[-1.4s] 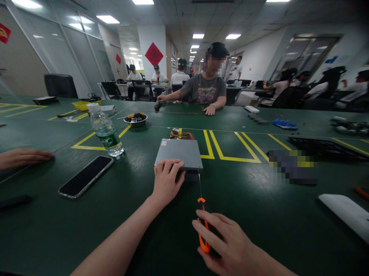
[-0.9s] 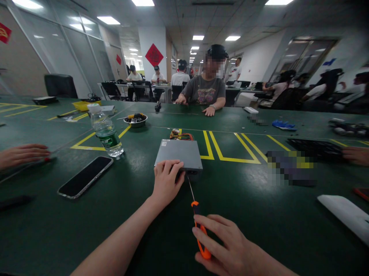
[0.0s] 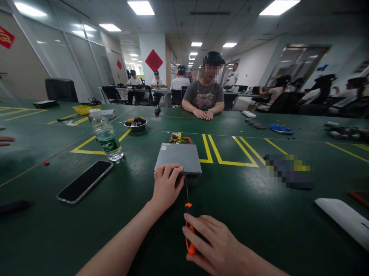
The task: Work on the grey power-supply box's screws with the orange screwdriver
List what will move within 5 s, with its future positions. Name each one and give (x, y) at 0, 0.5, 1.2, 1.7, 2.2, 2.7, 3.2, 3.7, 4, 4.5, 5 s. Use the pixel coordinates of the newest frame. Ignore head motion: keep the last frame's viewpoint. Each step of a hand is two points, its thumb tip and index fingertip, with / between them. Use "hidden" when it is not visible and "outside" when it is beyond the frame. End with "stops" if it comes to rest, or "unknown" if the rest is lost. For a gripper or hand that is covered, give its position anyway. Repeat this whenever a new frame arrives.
right hand: (191, 256)/(185, 232) (183, 259)/(181, 239) (185, 254)/(185, 248) (182, 258)/(182, 240) (184, 253)/(184, 239) (206, 238)/(192, 227) (191, 221)/(194, 220) (192, 207)/(191, 229) (191, 209)/(188, 214) (190, 207)/(185, 214) (192, 210)/(186, 214)

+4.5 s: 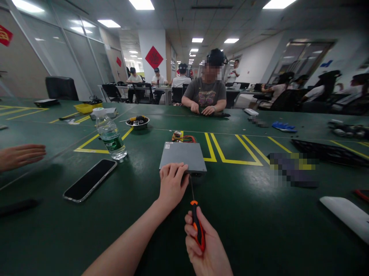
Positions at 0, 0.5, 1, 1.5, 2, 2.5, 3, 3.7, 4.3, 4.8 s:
orange and black screwdriver: (195, 211) (196, 211) (223, 212) (219, 210) (216, 209) (219, 209) (217, 210) (213, 211) (218, 209) (217, 209)
right hand: (196, 206)/(191, 212) (198, 209)/(193, 213) (223, 219)/(220, 211) (220, 217)/(218, 210) (218, 224)/(216, 207) (217, 218)/(220, 211) (220, 215)/(214, 211) (210, 224)/(213, 209) (222, 222)/(224, 213) (218, 224)/(222, 214)

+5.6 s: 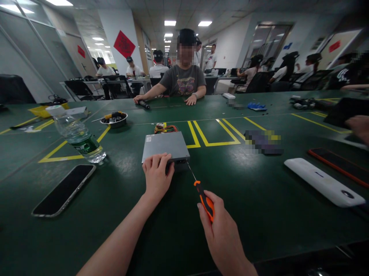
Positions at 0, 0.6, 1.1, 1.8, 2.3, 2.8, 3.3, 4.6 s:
orange and black screwdriver: (199, 189) (201, 189) (201, 187) (200, 189) (199, 189) (200, 188) (199, 190) (190, 190)
right hand: (202, 205)/(203, 193) (201, 203)/(204, 198) (203, 200)/(203, 193) (199, 194)/(202, 193) (198, 194)/(199, 194) (201, 193)/(201, 188) (200, 192)/(197, 196) (193, 199)/(190, 187)

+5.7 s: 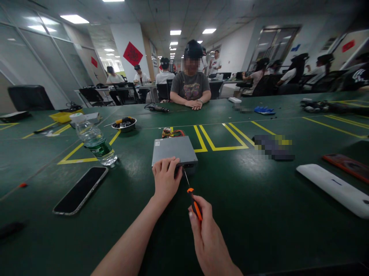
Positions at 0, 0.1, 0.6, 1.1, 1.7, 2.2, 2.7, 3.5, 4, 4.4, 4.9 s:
right hand: (194, 215)/(193, 198) (196, 216)/(193, 198) (195, 219)/(182, 215) (191, 233)/(182, 218) (196, 231)/(185, 225) (194, 236)/(185, 224) (193, 235)/(187, 221) (195, 237)/(193, 220) (196, 232)/(194, 223) (193, 232)/(191, 222) (195, 234)/(189, 219)

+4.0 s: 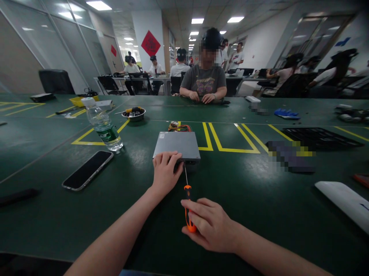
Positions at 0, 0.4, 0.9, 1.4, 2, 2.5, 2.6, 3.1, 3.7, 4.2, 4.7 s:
orange and black screwdriver: (189, 195) (186, 195) (185, 195) (185, 195) (184, 196) (185, 195) (186, 194) (185, 195) (203, 198) (206, 192) (206, 192)
right hand: (187, 230)/(186, 220) (184, 229)/(184, 219) (186, 231)/(181, 216) (187, 231)/(178, 216) (185, 228)/(179, 215) (187, 229)/(179, 213) (187, 229)/(182, 215) (182, 236)/(182, 215) (208, 234)/(203, 222) (213, 222)/(208, 214) (211, 224)/(206, 215)

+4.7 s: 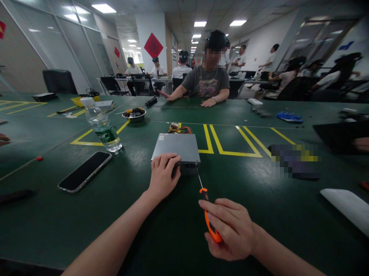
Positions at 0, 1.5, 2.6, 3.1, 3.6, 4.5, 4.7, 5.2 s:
orange and black screwdriver: (205, 199) (195, 202) (198, 201) (199, 201) (196, 202) (197, 202) (200, 201) (201, 202)
right hand: (210, 234)/(205, 224) (191, 243)/(184, 217) (194, 241)/(194, 226) (197, 237)/(199, 232) (191, 237)/(192, 229) (193, 238)/(189, 223) (199, 231)/(196, 224) (203, 224)/(199, 224)

